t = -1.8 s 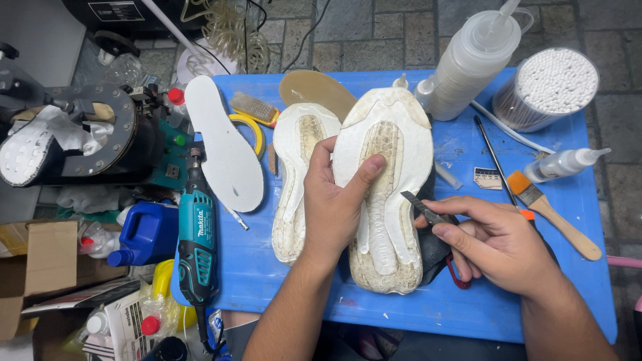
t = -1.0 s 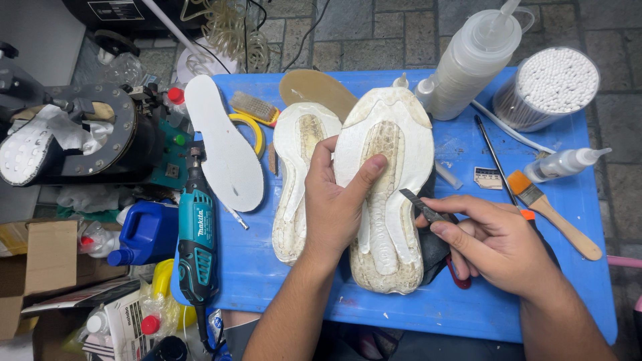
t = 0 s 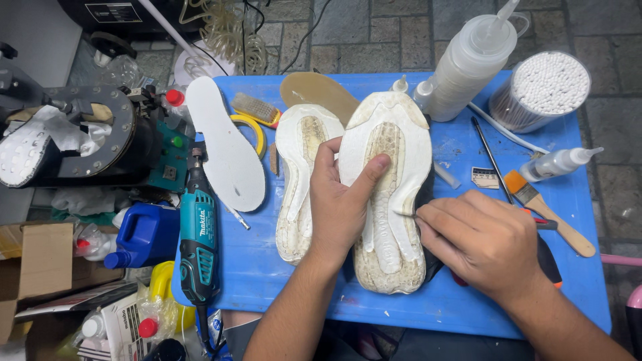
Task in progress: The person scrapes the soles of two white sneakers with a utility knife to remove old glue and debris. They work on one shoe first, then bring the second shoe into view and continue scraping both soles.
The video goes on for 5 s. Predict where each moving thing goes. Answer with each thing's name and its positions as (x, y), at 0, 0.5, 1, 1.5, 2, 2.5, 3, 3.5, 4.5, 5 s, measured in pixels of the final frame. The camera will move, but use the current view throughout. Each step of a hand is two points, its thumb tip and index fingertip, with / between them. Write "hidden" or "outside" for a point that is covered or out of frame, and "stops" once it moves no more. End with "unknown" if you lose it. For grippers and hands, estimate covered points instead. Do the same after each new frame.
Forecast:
dark utility knife blade: (412, 216) (410, 213) (411, 217) (436, 206) (435, 209) (430, 215) (431, 212) (428, 217) (432, 209) (431, 209)
right hand: (424, 219)/(426, 210) (420, 218)/(420, 209) (420, 224)/(421, 214) (431, 212)/(424, 192) (426, 213)/(422, 192) (424, 216)/(421, 195) (424, 214)/(421, 194) (422, 220)/(420, 200) (425, 213)/(424, 194) (423, 215)/(420, 198)

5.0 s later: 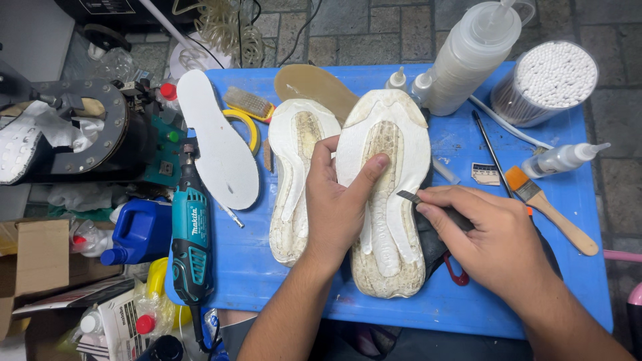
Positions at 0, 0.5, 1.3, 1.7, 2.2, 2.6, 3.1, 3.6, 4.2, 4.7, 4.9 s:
right hand: (425, 214)/(422, 196) (424, 214)/(422, 196) (439, 217)/(431, 190) (431, 216)/(428, 195) (435, 222)/(432, 200) (428, 218)/(425, 200) (427, 219)/(422, 203) (432, 221)/(429, 205) (433, 217)/(431, 199) stops

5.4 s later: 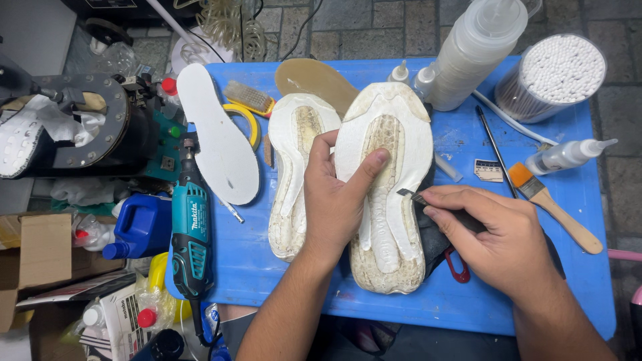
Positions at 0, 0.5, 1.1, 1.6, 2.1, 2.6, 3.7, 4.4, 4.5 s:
dark utility knife blade: (436, 207) (431, 210) (429, 210) (429, 211) (427, 212) (434, 211) (438, 217) (436, 220) (432, 218)
right hand: (434, 215)/(429, 195) (429, 216)/(426, 198) (428, 219)/(424, 203) (429, 221)/(424, 205) (428, 224)/(422, 208) (434, 219)/(432, 201) (439, 226)/(433, 210) (436, 228)/(432, 212) (431, 227)/(426, 209)

